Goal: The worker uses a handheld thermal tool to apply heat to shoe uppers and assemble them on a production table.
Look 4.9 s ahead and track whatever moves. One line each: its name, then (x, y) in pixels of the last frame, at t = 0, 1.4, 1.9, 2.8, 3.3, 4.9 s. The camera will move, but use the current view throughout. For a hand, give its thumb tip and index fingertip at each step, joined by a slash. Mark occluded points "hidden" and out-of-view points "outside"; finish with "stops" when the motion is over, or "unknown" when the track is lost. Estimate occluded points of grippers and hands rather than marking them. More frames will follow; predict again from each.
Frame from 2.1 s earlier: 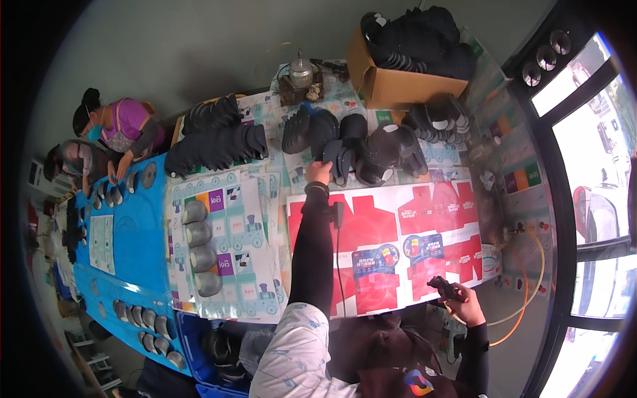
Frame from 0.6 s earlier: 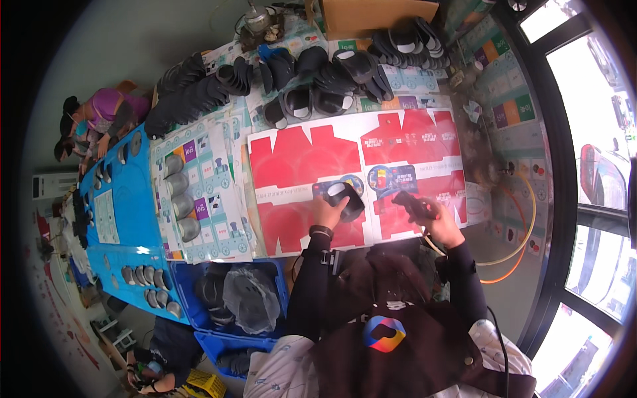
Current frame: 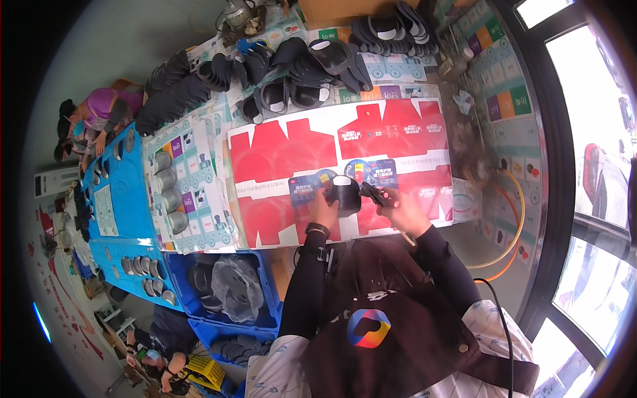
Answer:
black handheld spray tool with hoses: (376, 195) (375, 198) (369, 212) (376, 207) (368, 216) (362, 193)
left hand: (335, 201)/(323, 190) (340, 197)/(333, 192) (330, 194)/(325, 193) (339, 195)/(332, 195) (341, 195)/(333, 193) (300, 191)/(300, 195)
right hand: (382, 209)/(380, 200) (380, 205)/(380, 204) (374, 213)/(373, 211) (379, 214)/(378, 210) (374, 223)/(373, 219) (366, 207)/(363, 200)

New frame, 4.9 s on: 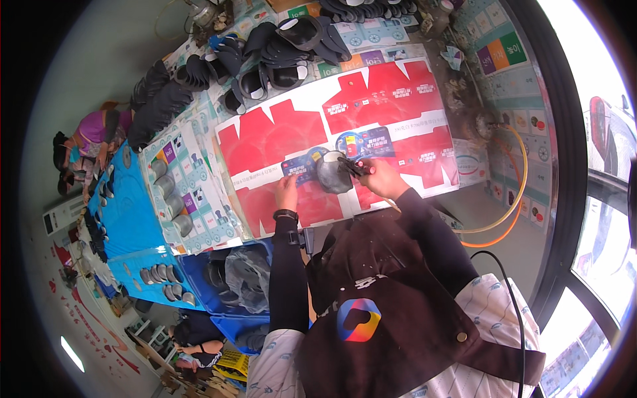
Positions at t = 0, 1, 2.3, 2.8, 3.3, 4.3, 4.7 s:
black handheld spray tool with hoses: (354, 167) (382, 160) (366, 186) (386, 180) (410, 166) (410, 163) (394, 157)
black shoe toe piece with white patch: (333, 172) (329, 171) (173, 149) stops
black shoe toe piece with white patch: (234, 101) hidden (233, 100) (226, 152) (323, 189) (373, 158) (372, 159)
left hand: (294, 174)/(295, 178) (325, 180)/(322, 183) (246, 98)/(232, 103) (240, 148)/(236, 147) (331, 172)/(338, 165) (363, 162)/(350, 156) (359, 160)/(351, 159)
right hand: (360, 181)/(357, 174) (389, 175)/(385, 158) (371, 205)/(366, 186) (389, 199)/(385, 176) (417, 183)/(407, 167) (418, 179)/(412, 167) (402, 166)/(400, 160)

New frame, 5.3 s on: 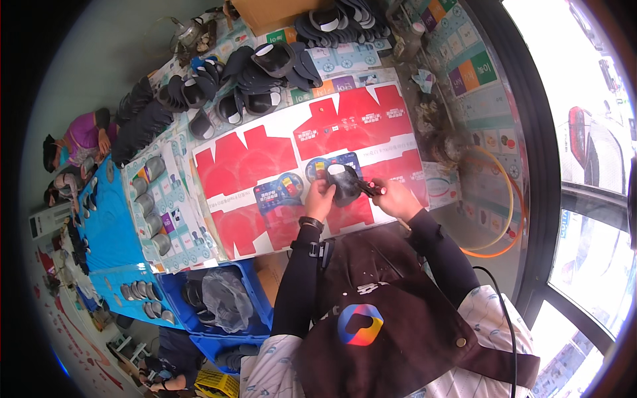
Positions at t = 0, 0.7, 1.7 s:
black handheld spray tool with hoses: (367, 188) (373, 192) (371, 203)
right hand: (372, 189)/(373, 189) (382, 195)/(380, 194) (376, 206)/(372, 203)

